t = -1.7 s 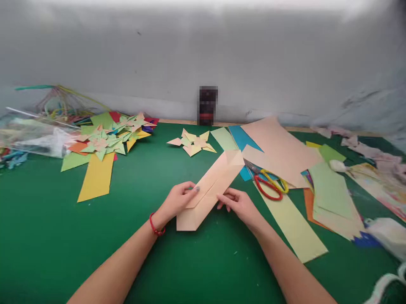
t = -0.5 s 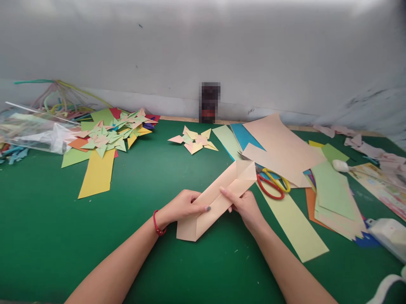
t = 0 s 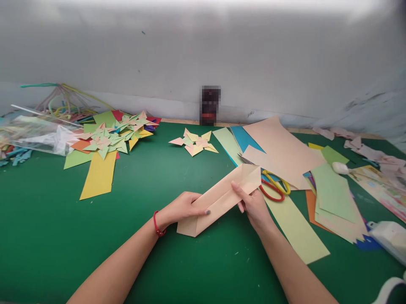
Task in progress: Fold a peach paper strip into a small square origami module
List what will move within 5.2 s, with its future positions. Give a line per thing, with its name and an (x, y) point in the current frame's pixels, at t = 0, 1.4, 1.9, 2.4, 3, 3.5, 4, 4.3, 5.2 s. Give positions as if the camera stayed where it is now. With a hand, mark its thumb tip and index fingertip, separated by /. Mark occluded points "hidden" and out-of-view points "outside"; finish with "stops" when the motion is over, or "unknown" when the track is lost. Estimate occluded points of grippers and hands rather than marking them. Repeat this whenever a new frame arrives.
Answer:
peach paper strip: (219, 199) (217, 190) (215, 197) (216, 199) (213, 201) (210, 210) (212, 210) (214, 210) (211, 218)
left hand: (211, 210)/(203, 213) (199, 196)/(189, 200) (198, 205)/(197, 212) (208, 198)/(217, 200) (215, 213)/(217, 214) (217, 216)/(215, 223) (219, 216)/(218, 224) (220, 218)/(220, 228) (218, 225)/(213, 233)
right hand: (232, 184)/(244, 205) (231, 185)/(230, 190) (229, 186)/(229, 192) (234, 184)/(228, 183) (223, 191)/(214, 189) (231, 185)/(218, 189) (226, 188)/(216, 183) (212, 200)/(201, 197) (252, 177)/(238, 178)

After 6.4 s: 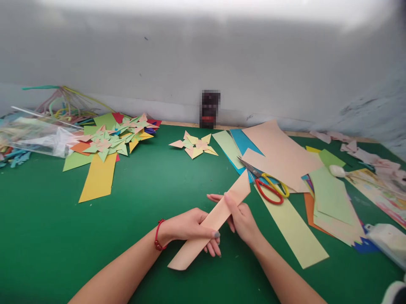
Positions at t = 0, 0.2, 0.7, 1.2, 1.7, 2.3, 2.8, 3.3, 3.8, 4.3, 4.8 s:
peach paper strip: (213, 222) (218, 215) (238, 202) (224, 212) (210, 216) (209, 218) (207, 224) (207, 221) (209, 209) (219, 216) (221, 220)
left hand: (219, 234)/(219, 241) (218, 226)/(217, 241) (218, 226)/(216, 243) (219, 235)/(223, 239) (220, 221)/(222, 220) (219, 218)/(222, 230) (220, 225)/(218, 226) (219, 222)/(215, 224) (212, 212)/(214, 215) (211, 215)/(223, 206) (211, 214)/(224, 207)
right hand: (227, 196)/(211, 198) (235, 188)/(218, 193) (256, 179)/(238, 184) (241, 186)/(224, 191) (223, 197)/(210, 195) (210, 207)/(202, 198) (237, 185)/(224, 189) (244, 184)/(231, 184) (227, 195)/(224, 194) (226, 226)/(228, 227) (226, 231)/(229, 231)

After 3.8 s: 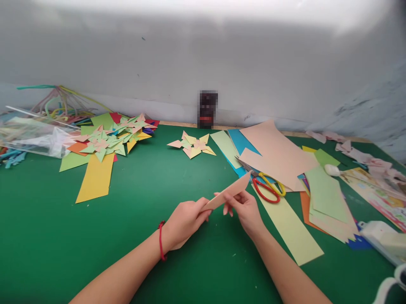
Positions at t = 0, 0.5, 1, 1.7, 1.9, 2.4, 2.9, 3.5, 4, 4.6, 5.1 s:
peach paper strip: (207, 209) (216, 215) (219, 219) (224, 229) (223, 227) (209, 200) (210, 204) (214, 204) (216, 204) (217, 203) (221, 199)
left hand: (210, 212)/(211, 214) (208, 214)/(221, 205) (208, 213)/(222, 206) (211, 216)/(218, 209) (204, 209)/(211, 206) (195, 199)/(203, 187) (200, 205)/(207, 192) (199, 207)/(206, 192) (200, 209)/(203, 207) (198, 209)/(203, 197) (196, 207)/(203, 193)
right hand: (225, 194)/(222, 194) (223, 225)/(225, 226) (223, 230)/(226, 230) (223, 237)/(228, 243) (225, 236)/(228, 240) (214, 203)/(209, 187) (219, 196)/(207, 191) (211, 202)/(207, 190) (210, 203)/(206, 192) (216, 197)/(209, 190) (226, 190)/(220, 183)

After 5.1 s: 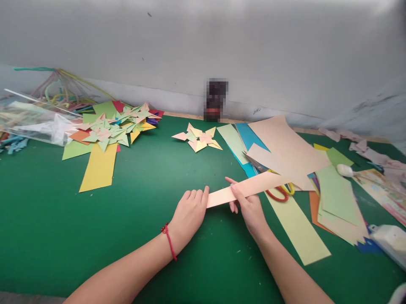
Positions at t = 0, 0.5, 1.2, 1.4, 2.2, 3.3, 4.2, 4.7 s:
peach paper strip: (227, 194) (227, 195) (224, 199) (221, 202) (212, 220) (203, 233) (205, 220) (208, 220)
left hand: (200, 202)/(208, 188) (207, 205)/(210, 189) (224, 215)/(210, 210) (215, 206)/(210, 216) (222, 212)/(218, 221) (223, 214)/(216, 224) (213, 197)/(217, 189) (226, 220)/(218, 208)
right hand: (233, 185)/(226, 178) (234, 184)/(226, 179) (228, 188)/(220, 191) (226, 188)/(217, 193) (218, 200)/(216, 203) (225, 197)/(233, 208) (215, 202)/(220, 212) (215, 203)/(219, 212)

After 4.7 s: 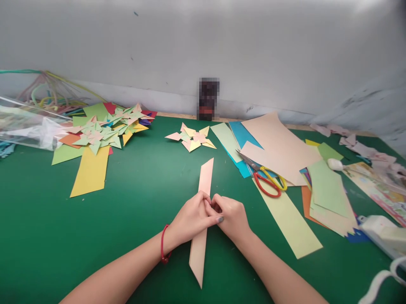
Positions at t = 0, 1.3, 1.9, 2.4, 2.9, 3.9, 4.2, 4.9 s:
peach paper strip: (202, 220) (201, 230) (200, 223) (200, 232) (224, 202) (227, 193) (234, 186) (231, 195)
left hand: (220, 218)/(212, 208) (217, 218)/(224, 226) (212, 211)/(218, 216) (219, 216)/(225, 224) (216, 215)/(222, 235) (217, 216)/(225, 219) (219, 224)/(227, 222) (210, 196)/(220, 206)
right hand: (209, 203)/(213, 211) (238, 178)/(220, 183) (247, 173)/(227, 178) (214, 194)/(203, 198) (241, 177)/(229, 180) (223, 186)/(215, 191) (228, 183)/(226, 199) (226, 186)/(231, 202)

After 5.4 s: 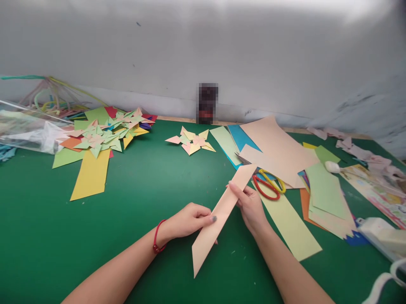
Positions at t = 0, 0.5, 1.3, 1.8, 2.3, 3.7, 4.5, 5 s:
peach paper strip: (221, 214) (208, 217) (207, 218) (207, 227) (207, 235) (214, 220) (218, 205) (215, 212)
left hand: (217, 217)/(212, 230) (210, 201)/(216, 230) (212, 203)/(221, 223) (214, 209)/(222, 227) (214, 208)/(223, 231) (216, 213)/(224, 228) (211, 206)/(218, 205) (207, 199)/(206, 190)
right hand: (230, 184)/(227, 188) (223, 192)/(217, 196) (217, 197)/(217, 200) (217, 195)/(214, 199) (215, 194)/(212, 202) (236, 182)/(225, 184) (226, 187)/(226, 200) (216, 198)/(206, 192)

